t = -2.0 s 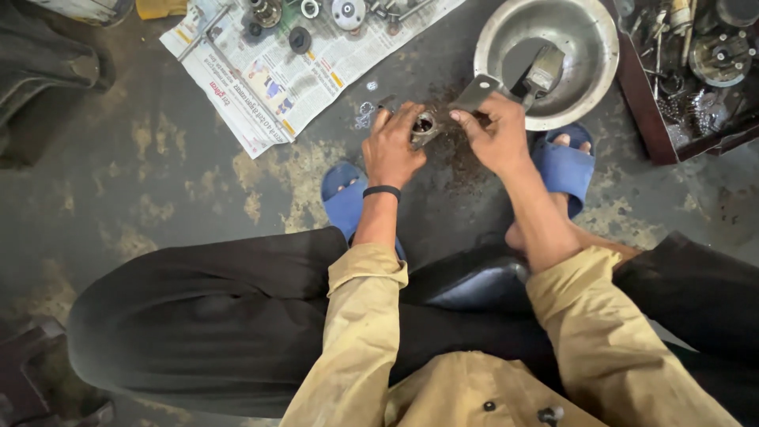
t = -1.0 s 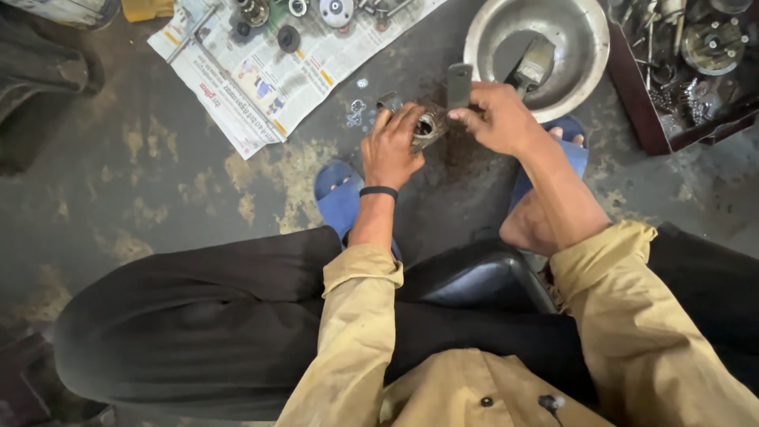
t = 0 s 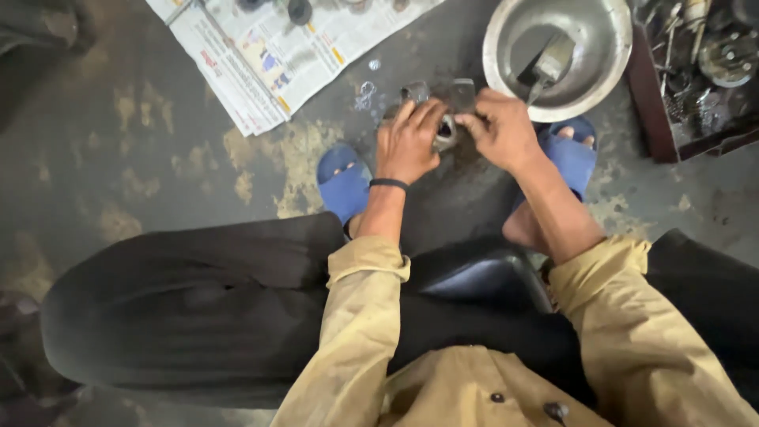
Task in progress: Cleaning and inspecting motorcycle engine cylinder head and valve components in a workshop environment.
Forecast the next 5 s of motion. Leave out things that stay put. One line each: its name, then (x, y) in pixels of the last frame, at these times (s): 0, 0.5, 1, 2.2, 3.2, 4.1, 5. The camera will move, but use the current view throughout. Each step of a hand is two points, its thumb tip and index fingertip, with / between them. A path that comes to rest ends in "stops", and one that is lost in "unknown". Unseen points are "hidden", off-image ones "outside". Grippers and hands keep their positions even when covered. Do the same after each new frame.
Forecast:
metal engine cylinder head: (431, 121) (418, 135) (407, 118) (395, 105) (396, 116) (393, 114) (411, 109)
flat steel scraper blade: (463, 98) (457, 113) (466, 100) (432, 124) (456, 95) (449, 92) (483, 122)
left hand: (433, 151)/(442, 106) (413, 159)/(396, 90) (390, 130)/(359, 72) (367, 92)/(371, 92) (361, 97)/(368, 95) (362, 108)/(371, 105) (442, 149)/(444, 114)
right hand: (462, 120)/(467, 116) (455, 143)/(452, 132) (437, 113)/(437, 112) (410, 132)/(413, 128) (430, 120)/(432, 116) (425, 115)/(431, 117) (484, 147)/(487, 141)

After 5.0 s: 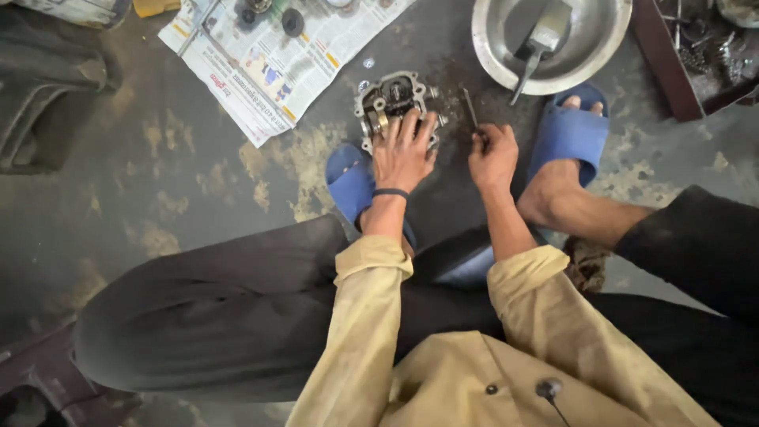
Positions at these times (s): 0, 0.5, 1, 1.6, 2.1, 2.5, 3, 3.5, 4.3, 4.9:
metal engine cylinder head: (395, 110) (396, 121) (411, 111) (479, 76) (475, 75) (477, 86) (473, 95) (438, 64) (376, 62) (399, 122)
flat steel scraper blade: (471, 111) (469, 110) (468, 126) (468, 152) (468, 152) (468, 152) (468, 152) (468, 152) hidden hidden
round steel bowl: (551, 27) (551, 27) (551, 27) (551, 27) (551, 27) (551, 27) (551, 27) (540, 30) (458, 113) (439, 121)
paintbrush with dark handle: (542, 42) (542, 42) (542, 42) (542, 42) (542, 42) (542, 42) (542, 42) (542, 42) (451, 125) (452, 162)
left hand: (433, 145)/(428, 110) (423, 137)/(405, 111) (364, 88)/(375, 83) (422, 46)/(432, 24) (415, 45)/(427, 36) (430, 47)/(442, 36) (432, 51)/(445, 28) (374, 59)/(380, 41) (320, 80)/(321, 52) (385, 93)/(375, 83)
right hand: (478, 135)/(480, 129) (443, 116)/(441, 124) (438, 128)/(444, 98) (548, 55)/(522, 53) (531, 11)/outside (507, 23)/outside (488, 29)/(482, 15) (527, 71)/(558, 30) (435, 181)/(426, 158) (453, 163)/(453, 148)

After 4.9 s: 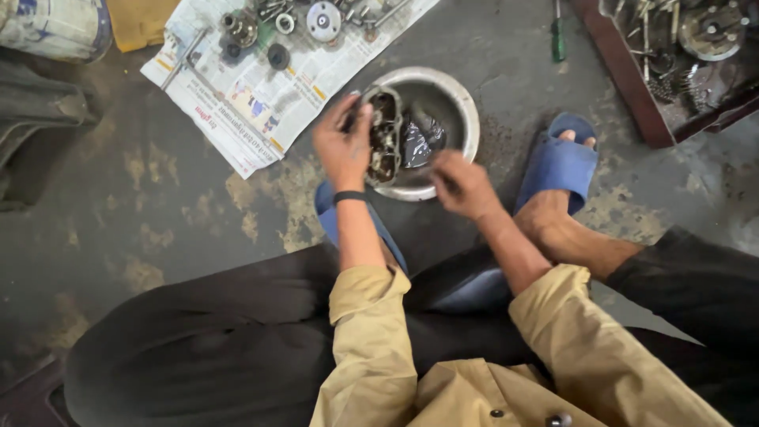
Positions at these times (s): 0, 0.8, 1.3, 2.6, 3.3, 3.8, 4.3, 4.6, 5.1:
metal engine cylinder head: (381, 135) (414, 138) (409, 129) (400, 126) (405, 136) (415, 135) (414, 134) (414, 142) (405, 137)
paintbrush with dark handle: (434, 173) (461, 129) (455, 153) (446, 154) (429, 121) (420, 135) (446, 125) (444, 126) (433, 154)
left hand: (366, 107)/(356, 97) (400, 136)/(390, 117) (382, 128)/(379, 95) (390, 132)/(370, 108) (408, 137)/(392, 99) (412, 123)/(402, 89) (416, 128)/(393, 96) (417, 126)/(386, 108) (400, 125)/(373, 117)
right hand: (435, 175)/(435, 160) (455, 132)/(461, 117) (450, 160)/(454, 150) (438, 154)/(445, 144) (414, 125)/(413, 107) (405, 122)/(408, 108) (434, 115)/(440, 103) (433, 113)/(435, 102) (445, 150)/(441, 134)

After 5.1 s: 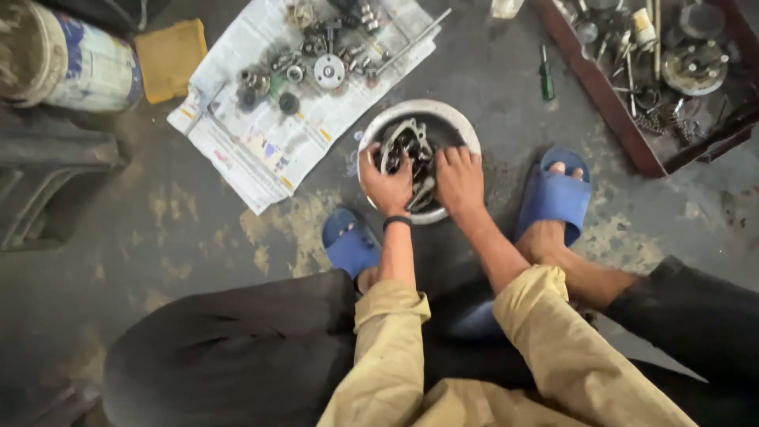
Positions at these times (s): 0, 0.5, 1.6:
paintbrush with dark handle: (436, 178) (439, 157) (438, 183)
left hand: (403, 152)/(378, 146) (405, 153)/(375, 147) (394, 150)/(386, 125)
right hand: (447, 174)/(443, 160) (432, 153)/(431, 140) (451, 187)/(445, 176)

